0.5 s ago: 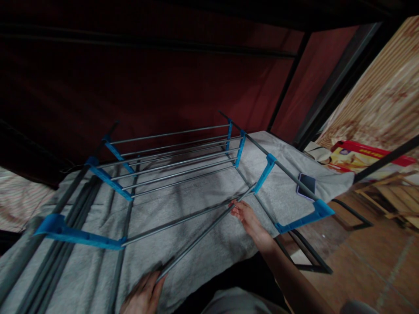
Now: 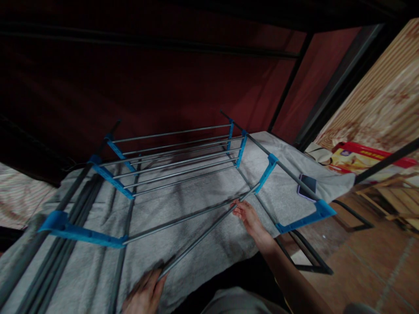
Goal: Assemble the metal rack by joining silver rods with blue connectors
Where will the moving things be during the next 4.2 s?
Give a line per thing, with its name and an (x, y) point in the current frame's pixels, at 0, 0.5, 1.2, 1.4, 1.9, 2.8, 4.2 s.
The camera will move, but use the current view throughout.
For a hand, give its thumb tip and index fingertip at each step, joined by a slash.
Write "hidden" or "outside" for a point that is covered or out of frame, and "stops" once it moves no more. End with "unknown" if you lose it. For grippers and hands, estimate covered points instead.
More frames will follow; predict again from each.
left hand: (158, 284)/(164, 275) (162, 280)/(165, 273) (166, 277)/(166, 268) (166, 276)/(167, 269) (166, 277)/(167, 269) (167, 277)/(166, 269) (160, 271)/(159, 262)

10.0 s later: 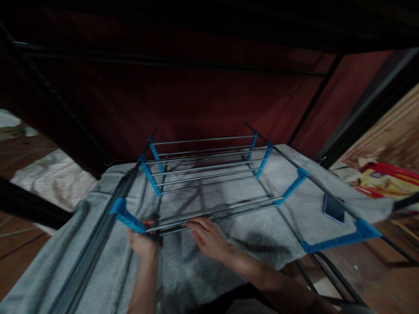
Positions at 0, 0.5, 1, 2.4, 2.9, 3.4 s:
silver metal rod: (213, 219) (223, 216) stops
right hand: (194, 234)/(185, 227) (287, 213)/(288, 203) (279, 211)/(278, 200) unknown

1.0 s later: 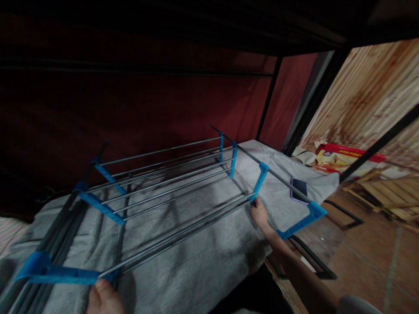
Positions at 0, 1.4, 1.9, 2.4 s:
left hand: (106, 280)/(114, 275) (120, 291)/(101, 286) outside outside

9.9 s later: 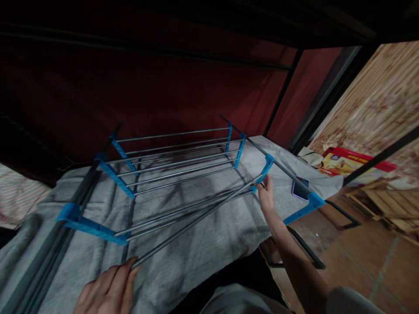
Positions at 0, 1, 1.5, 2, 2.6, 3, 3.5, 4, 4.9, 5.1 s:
silver metal rod: (204, 215) (197, 221) (197, 219) (196, 218) (193, 199) (193, 192) (199, 192) (201, 194) stops
left hand: (135, 277)/(137, 261) (133, 272)/(126, 256) (113, 275)/(101, 269) (112, 271)/(95, 269) (96, 245)/(77, 241) (86, 235)/(73, 228) (101, 226)/(96, 219) (108, 228)/(102, 222) (109, 230)/(107, 223) (110, 230)/(108, 223)
right hand: (258, 184)/(263, 174) (201, 220)/(195, 218) (200, 220)/(194, 217) (200, 218)/(195, 217) (197, 200)/(193, 198) (195, 197)/(191, 194) (194, 197)/(191, 194) (195, 200)/(192, 197) (193, 202)/(190, 200) (193, 203)/(189, 199)

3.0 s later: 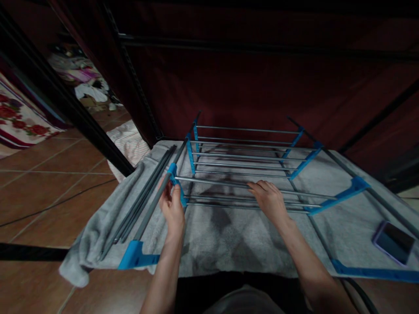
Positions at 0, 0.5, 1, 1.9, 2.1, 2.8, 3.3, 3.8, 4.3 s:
left hand: (177, 186)/(170, 178) (182, 184)/(178, 178) (183, 187)/(179, 181) stops
right hand: (251, 191)/(247, 186) (249, 190)/(246, 186) (248, 194)/(245, 190) (245, 195)/(242, 191) (245, 195)/(242, 190) (327, 212)/(345, 205) (326, 200)/(334, 194) (328, 203)/(335, 194) (329, 202)/(335, 194)

